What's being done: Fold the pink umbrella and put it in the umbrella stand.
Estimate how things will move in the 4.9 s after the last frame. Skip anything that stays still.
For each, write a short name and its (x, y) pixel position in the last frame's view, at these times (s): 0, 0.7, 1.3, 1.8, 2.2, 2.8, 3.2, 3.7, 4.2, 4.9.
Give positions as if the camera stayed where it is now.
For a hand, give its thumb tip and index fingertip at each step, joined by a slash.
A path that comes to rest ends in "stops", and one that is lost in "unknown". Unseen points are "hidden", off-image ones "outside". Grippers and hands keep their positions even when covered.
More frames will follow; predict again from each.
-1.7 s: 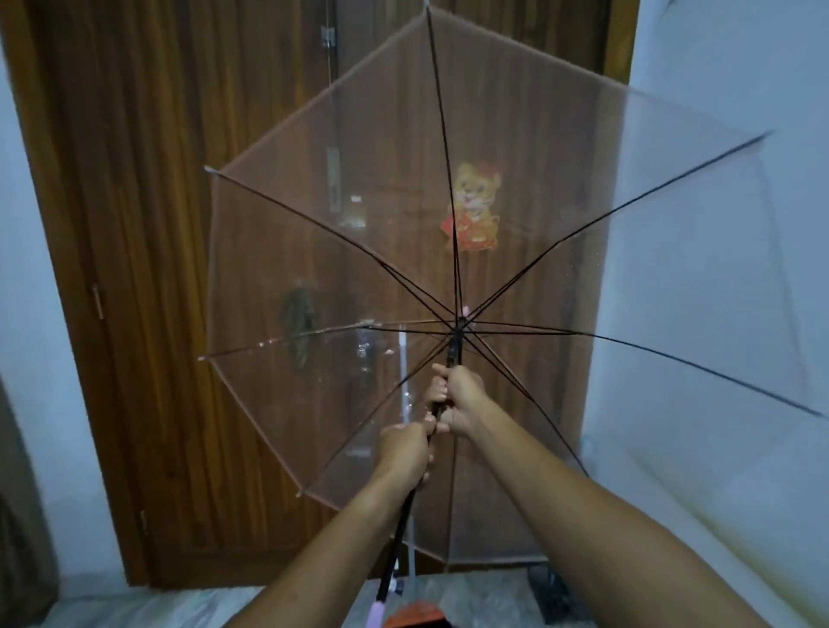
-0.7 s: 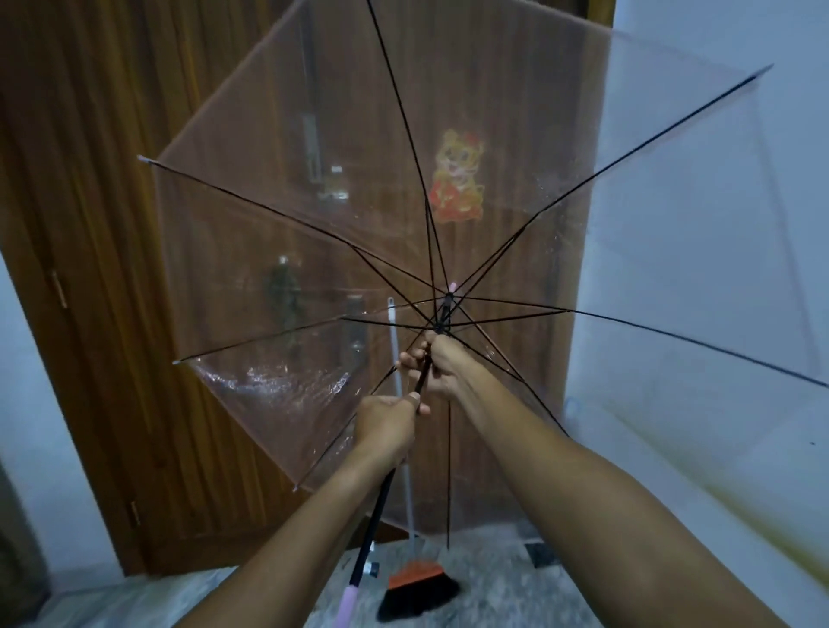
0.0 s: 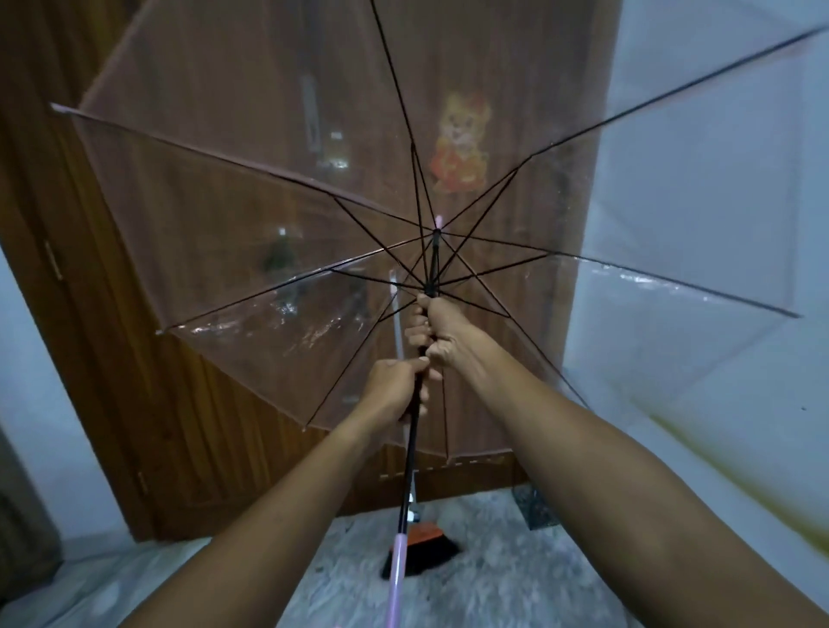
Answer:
pink umbrella: (431, 287) (439, 288) (497, 281) (546, 303) (524, 297) (474, 291) (470, 289) (435, 255) (476, 242) (375, 331)
left hand: (425, 357)/(440, 382) (417, 344)/(419, 367) (438, 352)/(444, 379) (426, 373)/(406, 402) (444, 357)/(424, 381) (434, 363)/(437, 385) (414, 356)/(419, 384) (397, 329)/(380, 370) (423, 326)/(412, 343) (395, 337)/(401, 323)
right hand: (413, 304)/(423, 314) (422, 306)/(420, 309) (470, 305)/(474, 298) (517, 323)/(515, 312) (484, 316)/(465, 319) (432, 337)/(418, 338) (419, 332)/(401, 336) (457, 245)/(474, 248) (435, 285)/(446, 279) (437, 353)/(428, 315)

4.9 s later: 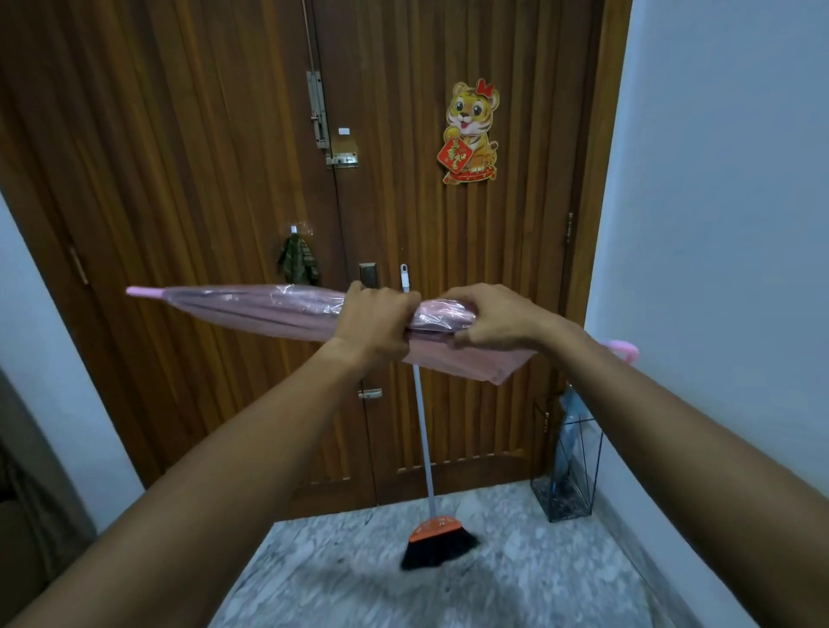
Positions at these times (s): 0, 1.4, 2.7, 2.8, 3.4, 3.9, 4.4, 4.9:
pink umbrella: (382, 324) (391, 356) (381, 392) (377, 392) (378, 389) (346, 397) (360, 380) (381, 364)
left hand: (402, 329)/(408, 316) (403, 343)/(404, 333) (400, 342)/(408, 335) (377, 323)/(405, 331) (352, 310)/(394, 318) (326, 313)/(356, 313) (387, 340)/(409, 335) (372, 322)/(388, 335)
right hand: (444, 344)/(435, 307) (418, 283)/(496, 243) (398, 337)/(384, 325) (396, 338)/(381, 319) (371, 360)/(382, 354) (407, 310)/(411, 324) (378, 316)/(374, 321) (381, 309)/(399, 311)

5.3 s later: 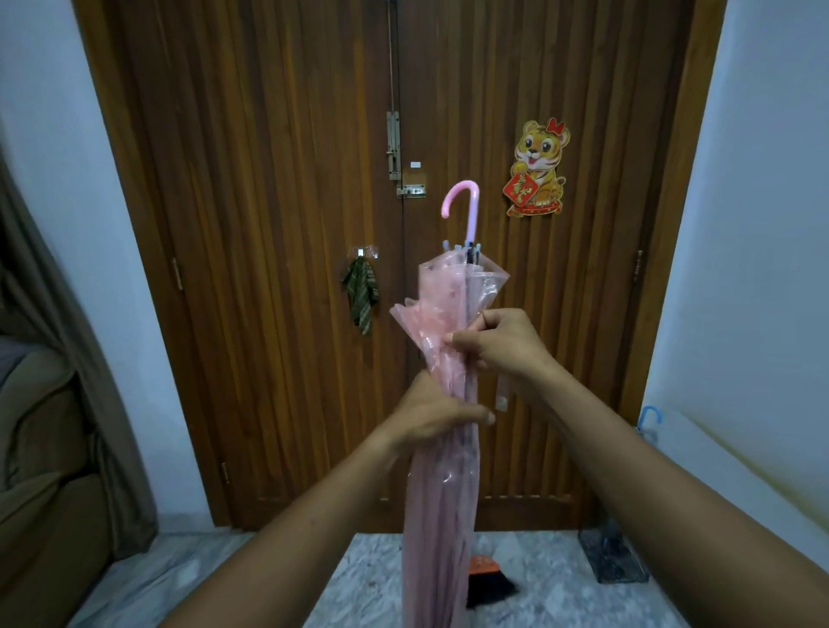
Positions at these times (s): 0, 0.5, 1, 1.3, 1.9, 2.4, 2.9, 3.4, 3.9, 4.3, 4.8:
pink umbrella: (448, 408) (431, 386) (460, 375) (461, 403) (447, 392) (427, 391) (444, 392) (421, 389) (453, 379) (419, 396) (418, 404)
left hand: (489, 411)/(479, 364) (437, 394)/(459, 372) (451, 364)/(467, 368) (480, 404)/(474, 386) (469, 395)/(495, 395) (452, 398)/(459, 377) (465, 408)/(493, 405) (445, 408)/(449, 398) (472, 395)/(472, 371) (440, 390)/(446, 397) (421, 359)/(444, 401)
right hand: (446, 337)/(461, 344) (463, 343)/(479, 350) (461, 328)/(491, 328) (437, 352)/(459, 353) (466, 347)/(468, 356) (446, 346)/(452, 351) (471, 344)/(465, 340) (458, 354)/(458, 358) (461, 350)/(478, 359) (444, 357)/(439, 358) (446, 368)/(437, 364)

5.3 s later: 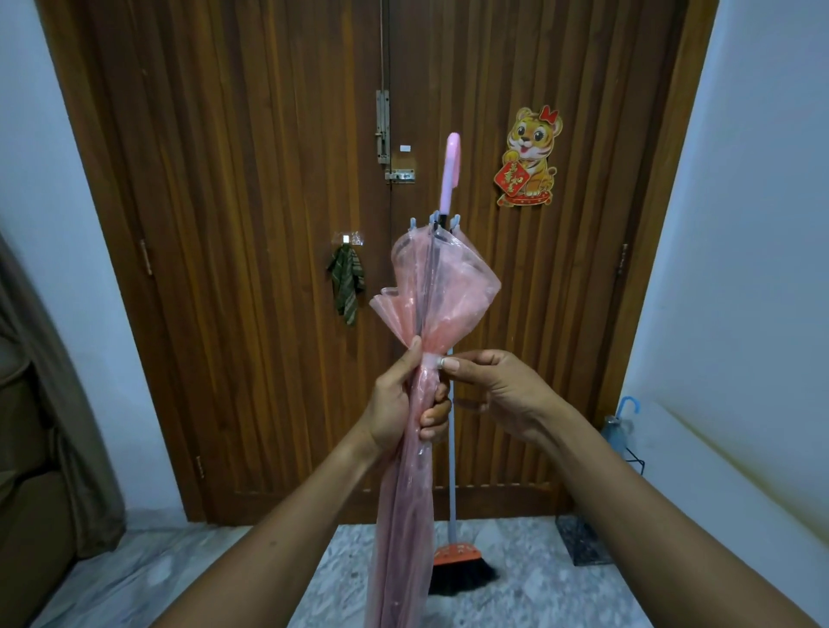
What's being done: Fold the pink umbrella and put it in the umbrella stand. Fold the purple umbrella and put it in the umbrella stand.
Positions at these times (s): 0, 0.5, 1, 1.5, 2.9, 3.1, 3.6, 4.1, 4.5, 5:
pink umbrella: (421, 395) (398, 368) (439, 327) (552, 285) (617, 340) (616, 359) (598, 404) (594, 389) (584, 388) hidden
left hand: (423, 338)/(442, 402) (422, 324)/(425, 386) (456, 298)/(458, 351) (556, 262)/(557, 302) (610, 346)/(616, 345) (605, 373)/(610, 369) (584, 418)/(591, 420) (575, 404)/(568, 405) (484, 407)/(481, 410) outside
right hand: (443, 365)/(434, 366) (434, 348)/(432, 348) (472, 320)/(468, 319) (565, 274)/(562, 278) (618, 358)/(620, 352) (613, 380)/(615, 383) (592, 423)/(593, 428) (588, 410)/(592, 413) (487, 406)/(484, 403) (298, 593)/(287, 594)

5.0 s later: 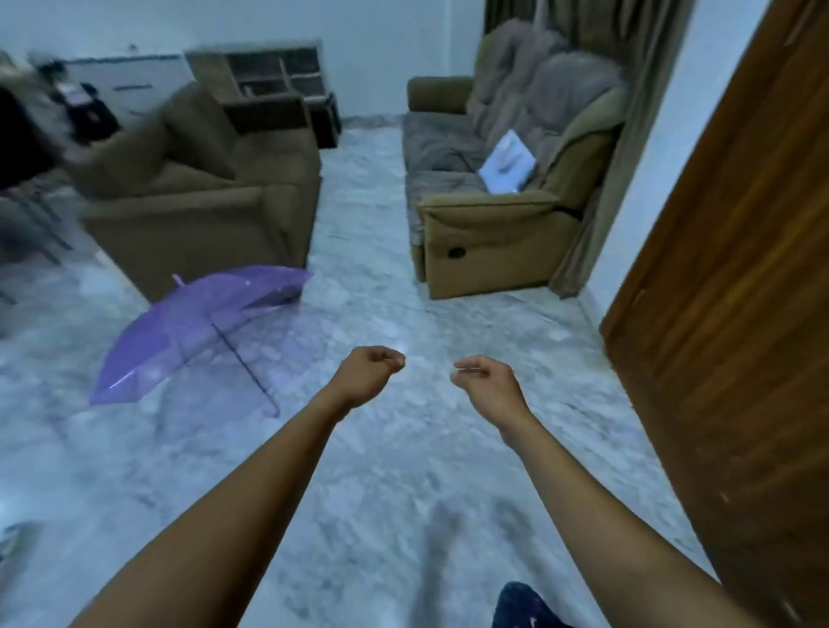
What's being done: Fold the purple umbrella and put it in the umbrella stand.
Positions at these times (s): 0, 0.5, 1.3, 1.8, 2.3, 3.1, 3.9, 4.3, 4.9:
purple umbrella: (210, 324) (210, 324) (210, 324) (210, 324) (220, 278) (335, 104) outside hidden hidden
left hand: (402, 360)/(406, 361) (281, 311)/(285, 315) (231, 345)/(236, 349) (242, 369)/(241, 367) (237, 329)/(244, 333) (309, 172)/(293, 175) (279, 161)/(255, 187) (208, 230)/(168, 266) (228, 540)/(139, 515)
right hand: (451, 375)/(451, 367) (310, 304)/(309, 304) (256, 342)/(256, 345) (248, 355)/(246, 354) (232, 317)/(231, 321) (335, 158)/(332, 163) (419, 48)/(420, 63) unknown

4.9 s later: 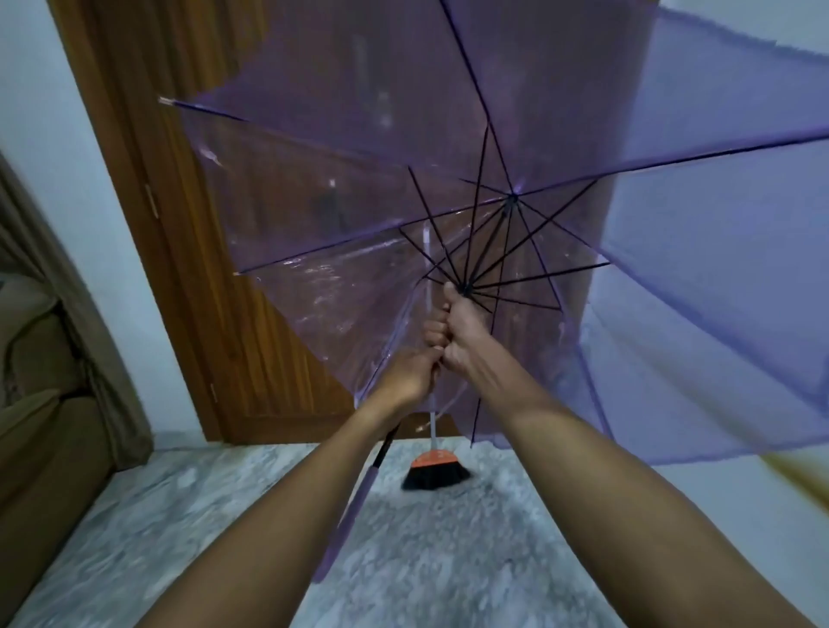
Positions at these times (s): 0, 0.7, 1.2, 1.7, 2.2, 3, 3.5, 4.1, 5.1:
purple umbrella: (469, 278) (530, 242) (484, 266) (373, 223) (421, 161) (346, 298) (368, 301) (358, 324) (334, 320)
left hand: (437, 348)/(431, 374) (444, 363)/(425, 397) (430, 333)/(418, 370) (365, 290)/(364, 322) (396, 291)/(388, 326) (374, 312)/(371, 301) (387, 305)/(393, 278) (398, 347)/(403, 307) (360, 305)/(366, 303)
right hand: (441, 288)/(449, 311) (509, 258)/(507, 254) (441, 324)/(428, 322) (429, 305)/(420, 308) (401, 230)/(411, 220) (402, 246)/(420, 181) (391, 253)/(404, 256) (382, 292)/(389, 280) (406, 266)/(410, 287)

